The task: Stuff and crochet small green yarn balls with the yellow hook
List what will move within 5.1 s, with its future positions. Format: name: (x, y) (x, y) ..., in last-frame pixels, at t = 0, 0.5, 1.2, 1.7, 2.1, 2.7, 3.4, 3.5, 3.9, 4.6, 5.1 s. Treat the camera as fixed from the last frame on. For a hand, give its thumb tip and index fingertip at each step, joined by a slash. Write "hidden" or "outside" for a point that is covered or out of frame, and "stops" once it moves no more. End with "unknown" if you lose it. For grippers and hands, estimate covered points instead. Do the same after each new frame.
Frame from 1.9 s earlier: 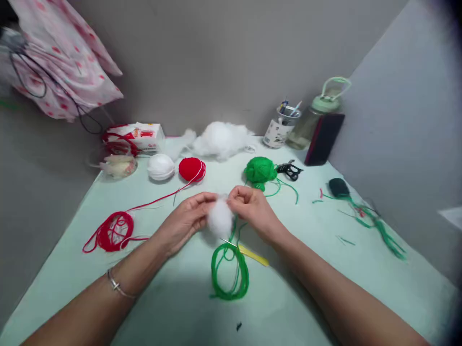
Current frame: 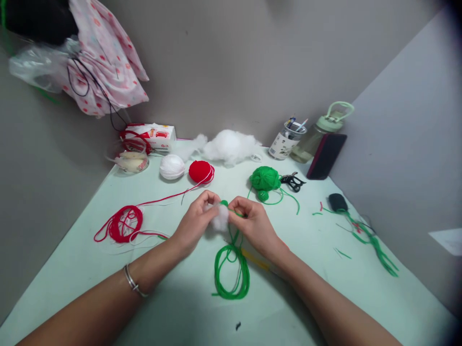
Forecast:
tuft of white stuffing: (220, 218) (214, 214) (226, 220) (221, 221) (223, 220) (221, 213) (220, 216) (220, 216) (220, 217) (214, 214) (213, 212)
right hand: (226, 214)/(232, 218) (221, 213)/(227, 224) (230, 211)/(235, 218) (224, 215)/(233, 222) (226, 211)/(230, 220) (229, 210)/(235, 219) (232, 206)/(240, 217) (234, 204)/(239, 208) (227, 213)/(229, 221) (223, 219)/(228, 229) (225, 211)/(228, 227)

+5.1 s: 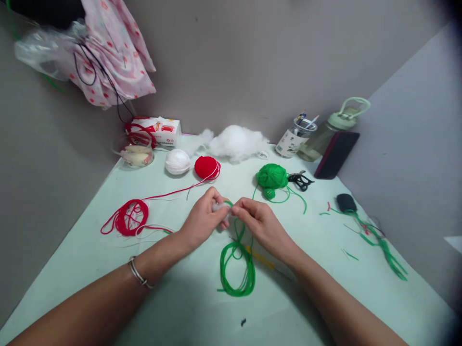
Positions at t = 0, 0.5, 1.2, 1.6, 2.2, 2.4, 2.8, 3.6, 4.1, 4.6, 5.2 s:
tuft of white stuffing: (219, 209) (223, 216) (224, 216) (224, 215) (228, 210) (221, 209) (225, 210) (217, 208) (232, 209) (223, 209) (225, 210)
left hand: (235, 208)/(221, 205) (231, 207)/(221, 207) (230, 207)/(221, 208) (230, 208)/(222, 209) (236, 209)/(223, 209) (231, 212)/(220, 207) (239, 213)/(223, 207) (233, 206)/(220, 206) (237, 205)/(228, 198) (230, 203)/(223, 199) (229, 201)/(221, 199)
right hand: (232, 208)/(235, 224) (237, 206)/(243, 217) (233, 214)/(237, 216) (232, 216)/(237, 216) (233, 207)/(240, 219) (228, 211)/(237, 227) (231, 207)/(243, 220) (230, 211)/(233, 225) (236, 205)/(240, 220) (229, 213)/(229, 223) (232, 210)/(234, 213)

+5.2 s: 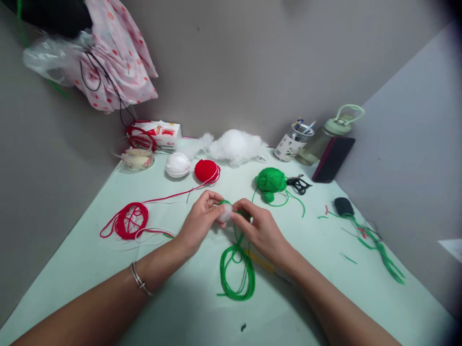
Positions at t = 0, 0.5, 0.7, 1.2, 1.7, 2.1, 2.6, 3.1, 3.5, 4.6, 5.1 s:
tuft of white stuffing: (225, 213) (230, 216) (219, 210) (231, 213) (224, 224) (229, 211) (224, 212) (229, 219) (226, 221) (226, 215) hidden
left hand: (229, 205)/(221, 202) (236, 209)/(225, 206) (231, 211)/(224, 206) (237, 209)/(226, 207) (231, 212)/(225, 209) (236, 209)/(225, 207) (236, 217)/(227, 206) (235, 212)/(224, 205) (232, 210)/(224, 208) (233, 211)/(224, 206) (230, 203)/(221, 200)
right hand: (232, 214)/(234, 216) (235, 215)/(237, 222) (231, 220)/(233, 229) (236, 211)/(239, 222) (229, 222)/(238, 230) (235, 210)/(238, 223) (232, 210)/(238, 224) (231, 215)/(234, 225) (232, 217)/(239, 225) (232, 216)/(232, 228) unknown

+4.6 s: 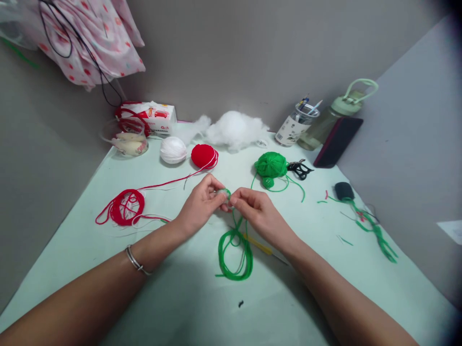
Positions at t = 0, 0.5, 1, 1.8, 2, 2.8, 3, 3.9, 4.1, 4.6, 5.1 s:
left hand: (231, 196)/(222, 191) (228, 187)/(219, 185) (231, 187)/(223, 183) (234, 196)/(224, 188) (230, 190)/(227, 187) (232, 194)/(223, 191) (235, 195)/(224, 190) (233, 192)/(223, 190) (230, 199)/(219, 192) (235, 193)/(224, 193) (232, 196)/(223, 192)

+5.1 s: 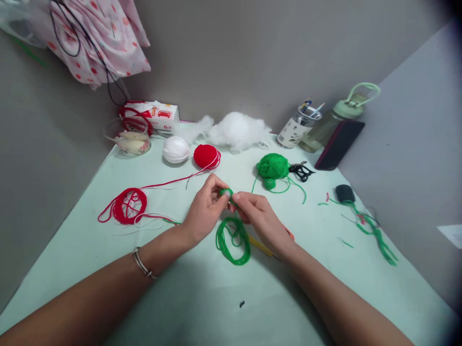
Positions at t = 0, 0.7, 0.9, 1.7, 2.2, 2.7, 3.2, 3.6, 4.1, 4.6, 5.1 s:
small green crocheted ball: (226, 194) (223, 195) (225, 191) (228, 192) (207, 170) (220, 190) (223, 196) (224, 201) (223, 205) (227, 205) (227, 207)
yellow crochet hook: (260, 246) (260, 246) (260, 246) (260, 246) (260, 246) (260, 243) (261, 239) (260, 238) (256, 242) (259, 247) (266, 238)
left hand: (234, 196)/(226, 192) (232, 198)/(224, 193) (230, 190)/(220, 184) (232, 194)/(228, 186) (210, 170)/(203, 166) (224, 189)/(217, 184) (230, 200)/(230, 191) (231, 203)/(232, 195) (231, 208)/(224, 203) (233, 210)/(228, 202) (235, 210)/(230, 205)
right hand: (231, 195)/(235, 215) (227, 207)/(235, 221) (225, 204)/(229, 216) (228, 201)/(237, 213) (259, 189)/(257, 197) (280, 231)/(268, 237) (242, 220)/(235, 231) (240, 215)/(231, 227) (236, 217)/(223, 221) (235, 220)/(226, 232) (243, 215)/(240, 226)

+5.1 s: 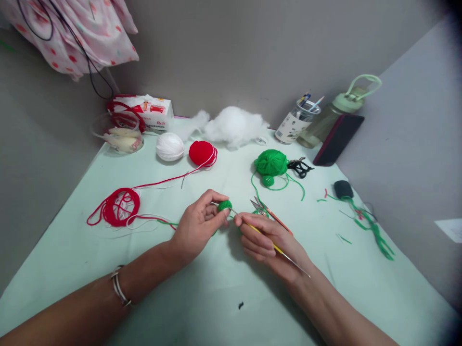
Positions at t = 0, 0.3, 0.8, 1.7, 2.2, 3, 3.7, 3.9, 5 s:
small green crocheted ball: (224, 207) (225, 211) (224, 205) (226, 209) (214, 194) (227, 206) (224, 212) (230, 208) (234, 206)
yellow crochet hook: (266, 240) (259, 255) (270, 276) (260, 267) (269, 279) (244, 285) (244, 285) (244, 285) hidden
left hand: (232, 210)/(227, 205) (229, 216)/(226, 211) (229, 207)/(231, 199) (227, 215)/(225, 210) (216, 199)/(219, 193) (234, 214)/(232, 205) (228, 216)/(226, 207) (230, 216)/(233, 207) (186, 125)/(183, 119)
right hand: (240, 215)/(238, 227) (232, 227)/(237, 245) (232, 249)/(228, 269) (231, 227)/(231, 244) (231, 253)/(220, 281) (263, 208)/(268, 225) (225, 227)/(235, 244) (227, 224)/(237, 240) (182, 130)/(180, 123)

